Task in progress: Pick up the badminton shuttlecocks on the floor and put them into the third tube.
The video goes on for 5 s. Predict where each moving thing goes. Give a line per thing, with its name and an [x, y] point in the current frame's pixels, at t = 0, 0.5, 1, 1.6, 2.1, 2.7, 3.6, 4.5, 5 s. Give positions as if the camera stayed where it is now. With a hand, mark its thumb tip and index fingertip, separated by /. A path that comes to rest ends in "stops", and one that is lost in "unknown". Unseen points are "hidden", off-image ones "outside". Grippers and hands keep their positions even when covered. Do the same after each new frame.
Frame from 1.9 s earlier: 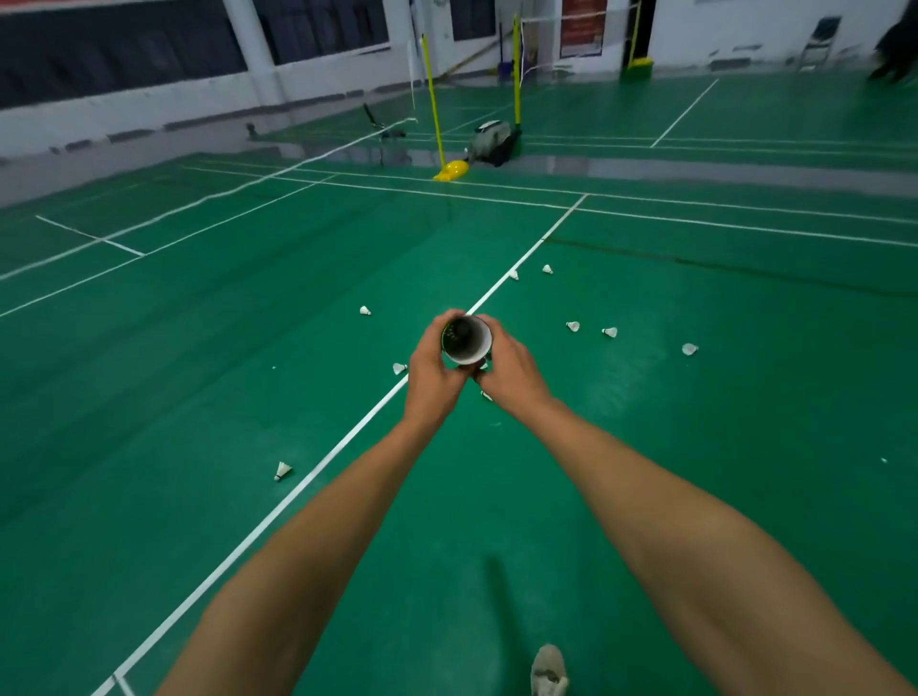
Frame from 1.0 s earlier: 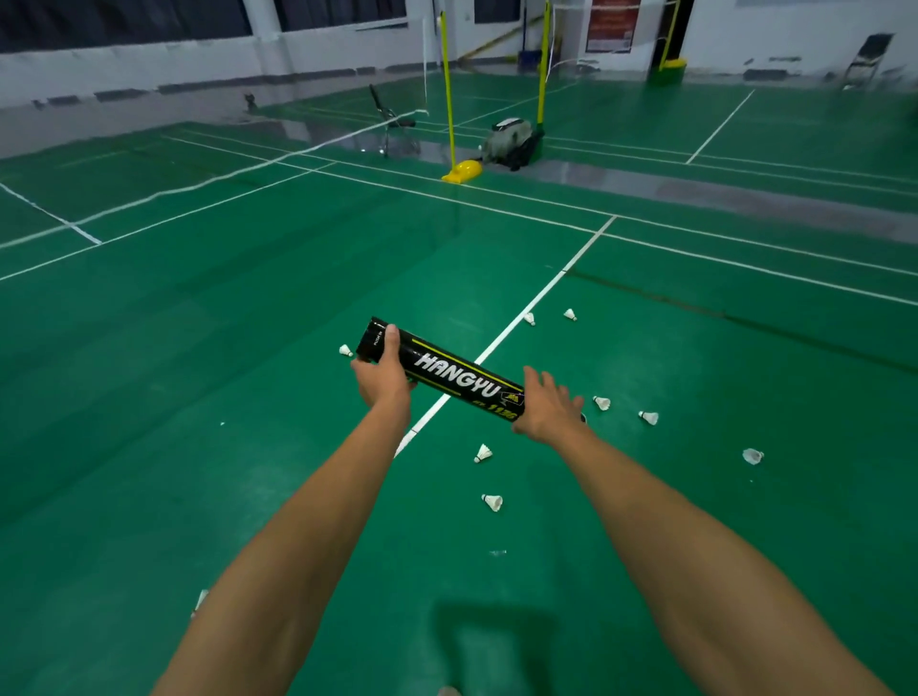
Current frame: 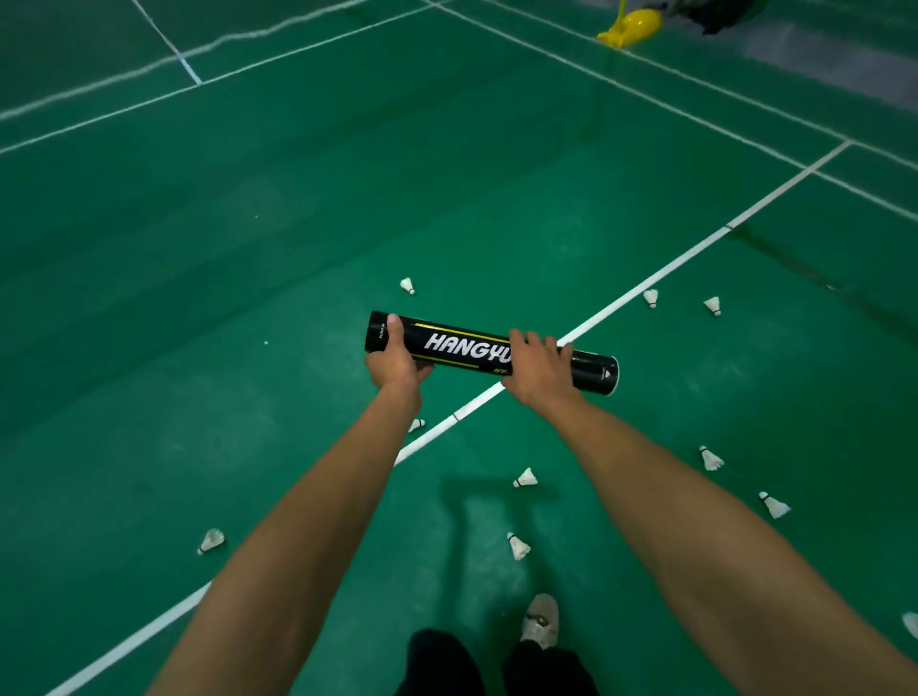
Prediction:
black and green shuttlecock tube: [491, 353] [427, 371] [397, 394] [426, 376] [429, 418] [435, 452] [456, 445] [490, 413] [474, 440]
white feather shuttlecock: [525, 478] [525, 478] [525, 478] [525, 478] [525, 478] [524, 485] [513, 405] [503, 401] [503, 404]
left hand: [396, 320]/[400, 341] [440, 348]/[418, 334] [440, 399]/[434, 374] [449, 426]/[453, 411] [481, 425]/[480, 416] [478, 432]/[470, 417] [498, 428]/[489, 408] stops
right hand: [509, 382]/[515, 345] [452, 352]/[453, 335] [441, 384]/[449, 381] [462, 407]/[454, 414] [492, 419]/[488, 422] [521, 493]/[514, 468] [513, 396]/[512, 396] stops

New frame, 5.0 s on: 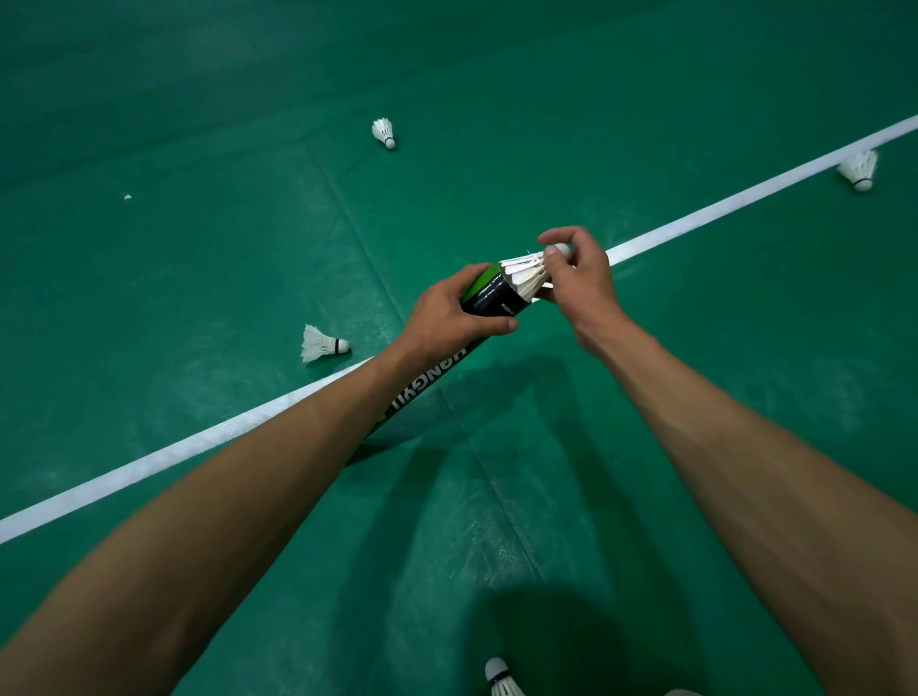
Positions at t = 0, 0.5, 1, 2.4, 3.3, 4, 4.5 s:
black and green shuttlecock tube: [435, 369] [428, 356] [409, 348] [395, 306] [400, 290] [423, 286] [342, 345]
white feather shuttlecock: [532, 270] [523, 294] [499, 292] hidden hidden hidden hidden
left hand: [515, 325]/[499, 272] [496, 343]/[488, 282] [478, 338]/[469, 276] [422, 339]/[412, 281] [432, 321]/[406, 260] [453, 321]/[437, 258] [461, 341]/[452, 272]
right hand: [549, 252]/[543, 244] [515, 302]/[510, 283] [488, 307]/[490, 281] [414, 299]/[409, 294] [410, 245]/[416, 293] [454, 276]/[439, 287] [468, 309]/[451, 316]

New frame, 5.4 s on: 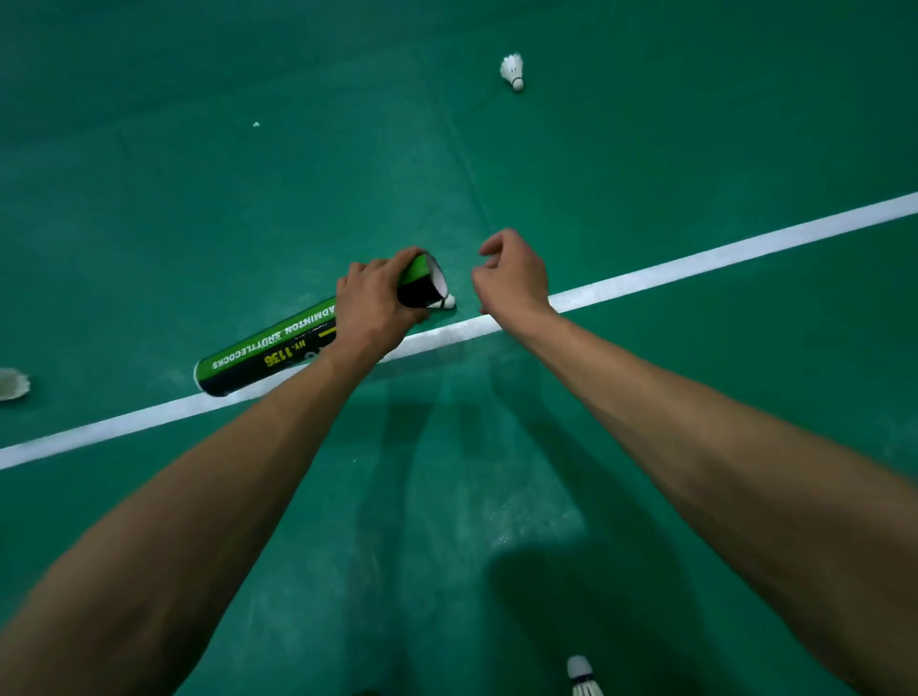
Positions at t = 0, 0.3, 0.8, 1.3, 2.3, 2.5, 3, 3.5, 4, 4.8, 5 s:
black and green shuttlecock tube: [318, 329] [262, 337] [278, 317] [328, 292] [417, 266] [422, 263] [417, 269] [423, 272] [424, 271] [422, 281] [410, 280]
white feather shuttlecock: [443, 303] [410, 285] [401, 292] [444, 235] [618, 195] [618, 203] [612, 209] [635, 209] [626, 228] [633, 212] [618, 194]
left hand: [429, 313]/[417, 254] [369, 328]/[355, 271] [376, 318]/[369, 263] [429, 283]/[416, 222] [538, 259]/[523, 176] [546, 265]/[537, 179] [540, 267]/[528, 182] [550, 266]/[537, 179] [551, 273]/[545, 189] [574, 263]/[562, 176] [563, 253]/[540, 161]
right hand: [483, 273]/[478, 257] [436, 306]/[447, 285] [434, 314]/[436, 307] [459, 262]/[460, 239] [560, 221]/[567, 178] [569, 225]/[567, 186] [559, 209]/[553, 200] [561, 199]/[554, 180] [563, 195]/[565, 198] [574, 197]/[584, 203] [595, 205]/[605, 190]

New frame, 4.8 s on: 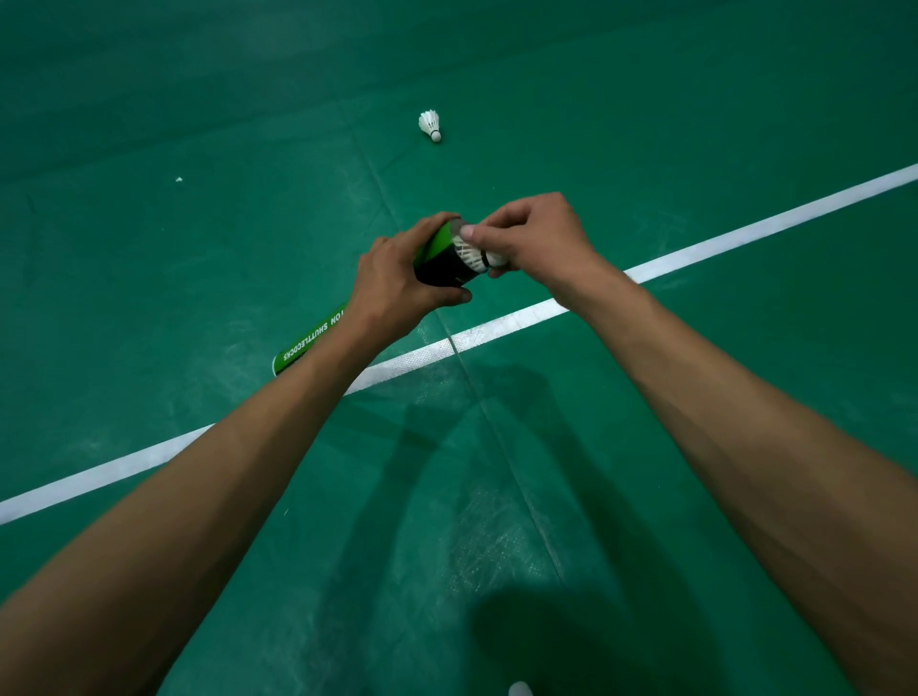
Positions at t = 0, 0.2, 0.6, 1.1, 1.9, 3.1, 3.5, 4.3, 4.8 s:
black and green shuttlecock tube: [334, 323] [322, 323] [331, 311] [379, 338] [422, 301] [391, 354] [397, 352] [430, 287] [430, 286]
white feather shuttlecock: [475, 254] [464, 240] [467, 244] [459, 273] [469, 283] hidden hidden hidden hidden
left hand: [475, 296]/[457, 220] [464, 288]/[437, 208] [458, 296]/[442, 221] [449, 317]/[439, 244] [453, 338]/[456, 268] [453, 342]/[464, 276] [464, 343]/[475, 271] [460, 330]/[455, 252] [462, 327]/[455, 247]
right hand: [466, 238]/[478, 242] [485, 244]/[494, 230] [484, 233]/[487, 228] [477, 274]/[480, 271] [488, 258]/[474, 263] [470, 291]/[468, 303] [483, 307]/[463, 306] [465, 287]/[442, 296] [485, 315]/[452, 314]

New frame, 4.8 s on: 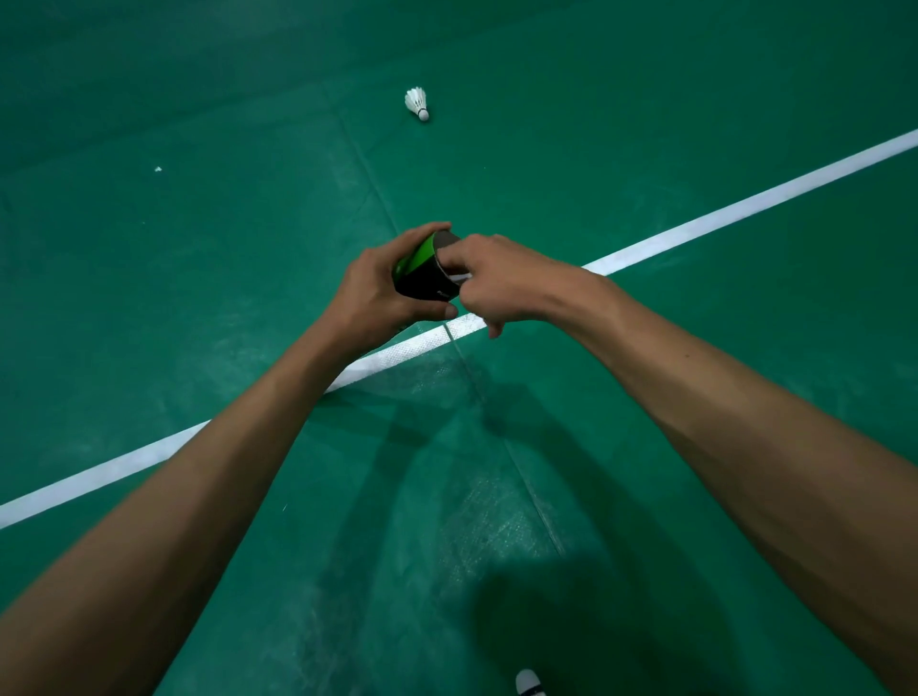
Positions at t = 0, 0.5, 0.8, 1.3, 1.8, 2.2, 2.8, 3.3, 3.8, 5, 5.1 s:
black and green shuttlecock tube: [420, 271] [435, 275] [357, 314] [352, 327] [360, 310] [347, 305] [343, 296] [337, 309] [227, 399] outside outside
left hand: [456, 314]/[446, 229] [465, 317]/[466, 231] [480, 338]/[485, 255] [478, 351]/[484, 271] [468, 349]/[480, 268] [471, 320]/[478, 235] [472, 324]/[480, 239] [460, 310]/[457, 233] [355, 368]/[344, 309] outside/[149, 668] outside/[170, 660]
right hand: [479, 300]/[445, 300] [470, 316]/[451, 301] [476, 332]/[462, 323] [473, 349]/[462, 343] [467, 350]/[452, 336] [466, 327]/[436, 303] [470, 340]/[427, 315] [441, 312]/[419, 299] [347, 364]/[370, 332] outside outside

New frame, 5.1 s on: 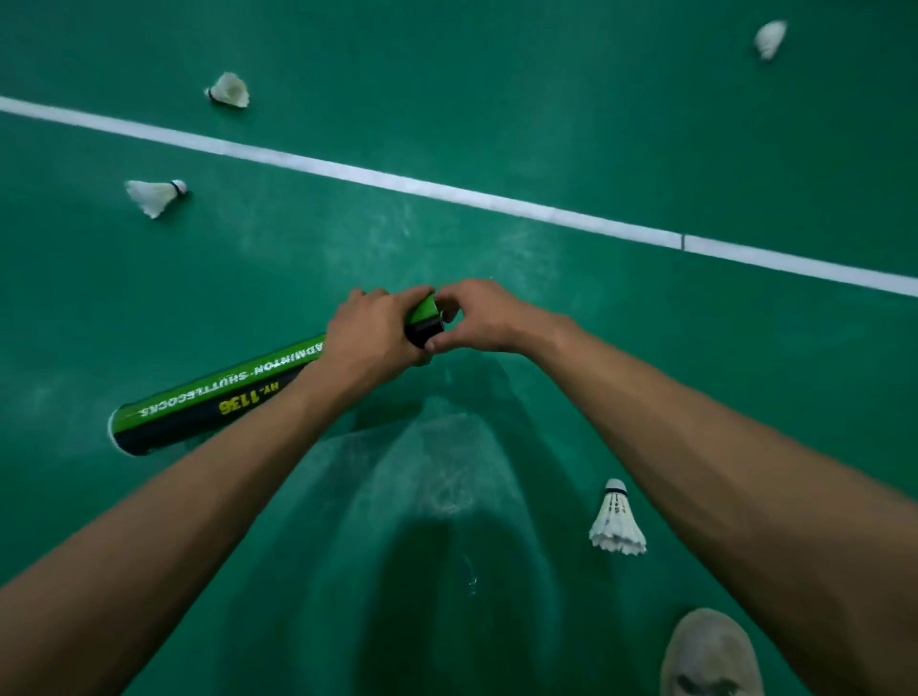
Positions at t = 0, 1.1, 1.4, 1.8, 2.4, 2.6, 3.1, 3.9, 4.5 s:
black and green shuttlecock tube: [281, 377] [386, 379] [366, 372] [379, 350] [374, 336] [373, 331] [378, 331] [377, 325] [495, 278]
white feather shuttlecock: [617, 521] [610, 522] [573, 389] [554, 291] [555, 280] [552, 275] [538, 278] [538, 295] [536, 263]
left hand: [427, 352]/[426, 290] [542, 386]/[550, 323] [522, 366]/[524, 295] [526, 342]/[520, 269] [512, 328]/[506, 245] [512, 327]/[508, 243] [512, 325]/[509, 237] [513, 352]/[527, 261] [523, 331]/[535, 231]
right hand: [430, 349]/[439, 326] [615, 480]/[629, 485] [594, 363]/[596, 371] [583, 273]/[598, 290] [547, 289]/[555, 280] [545, 281]/[551, 276] [531, 292]/[534, 296] [534, 308]/[550, 305] [536, 281]/[527, 279]

